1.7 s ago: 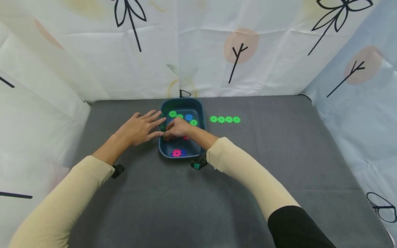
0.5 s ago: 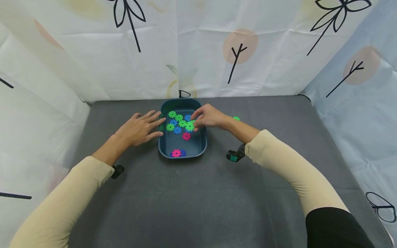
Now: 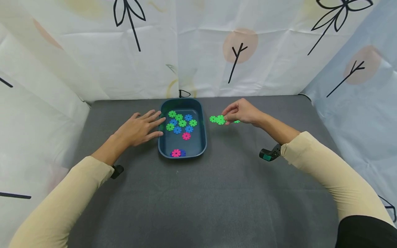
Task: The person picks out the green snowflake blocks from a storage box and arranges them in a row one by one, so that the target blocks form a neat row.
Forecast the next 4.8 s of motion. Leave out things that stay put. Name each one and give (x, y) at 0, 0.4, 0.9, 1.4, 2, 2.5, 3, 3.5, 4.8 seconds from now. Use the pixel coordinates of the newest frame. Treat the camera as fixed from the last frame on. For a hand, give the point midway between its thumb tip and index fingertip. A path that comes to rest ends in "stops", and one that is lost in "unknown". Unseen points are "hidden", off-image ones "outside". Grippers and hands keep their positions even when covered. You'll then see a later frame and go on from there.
green snowflake block: (221, 120) (239, 116) (244, 118) stops
right hand: (223, 117) (242, 113) (247, 115) (248, 118) (245, 107) (213, 97) (183, 109) (172, 120) (162, 126)

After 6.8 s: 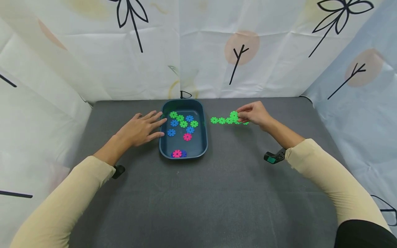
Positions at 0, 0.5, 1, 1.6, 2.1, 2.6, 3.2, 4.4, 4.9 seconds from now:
green snowflake block: (234, 116) (252, 119) stops
green snowflake block: (184, 124) (184, 124) (184, 124) (184, 124) (184, 124) (184, 124) (184, 124) (179, 125) (172, 127)
blue snowflake block: (190, 130) (190, 130) (190, 130) (190, 130) (190, 130) (190, 130) (190, 130) (185, 130) (181, 133)
right hand: (237, 113) (256, 116) (257, 119) (251, 111) (220, 101) (195, 104) (185, 113) (179, 116) (173, 119)

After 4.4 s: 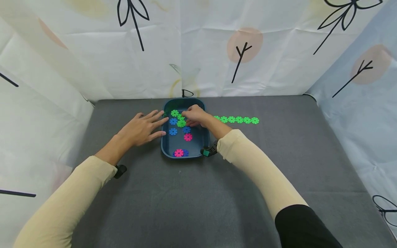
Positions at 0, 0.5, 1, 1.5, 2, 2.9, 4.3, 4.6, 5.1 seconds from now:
green snowflake block: hidden hidden hidden hidden (171, 127) (205, 120) (264, 119) stops
green snowflake block: (181, 124) (174, 126) (170, 125) (167, 125) (168, 124) stops
right hand: (181, 115) (175, 119) (171, 122) (167, 123) (170, 123) (207, 118) (268, 118) stops

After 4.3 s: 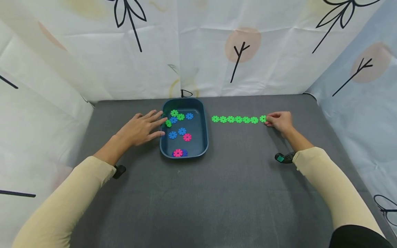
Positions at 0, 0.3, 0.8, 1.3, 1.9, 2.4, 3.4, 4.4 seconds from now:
green snowflake block: (168, 123) (168, 123) (168, 123) (168, 123) (168, 123) (168, 123) (166, 123) (181, 112)
right hand: (267, 117) (266, 118) (267, 116) (246, 98) (191, 102) (172, 117) (164, 123) (183, 111)

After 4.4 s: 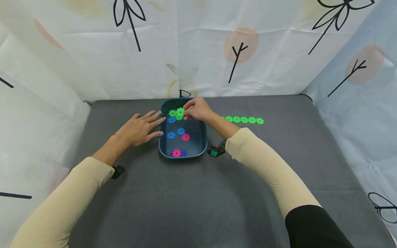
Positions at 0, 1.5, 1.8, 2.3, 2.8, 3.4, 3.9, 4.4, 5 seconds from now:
green snowflake block: (180, 112) (267, 118) stops
right hand: (182, 111) (271, 115) (272, 118) (272, 119) unknown

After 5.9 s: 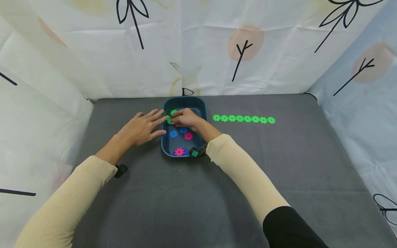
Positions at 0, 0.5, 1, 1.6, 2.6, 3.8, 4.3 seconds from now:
green snowflake block: (169, 121) (168, 121) (168, 120) (179, 111) (254, 113) (281, 120) (279, 120)
right hand: (170, 118) (167, 122) (166, 122) (180, 110) (257, 110) (285, 117) (283, 117)

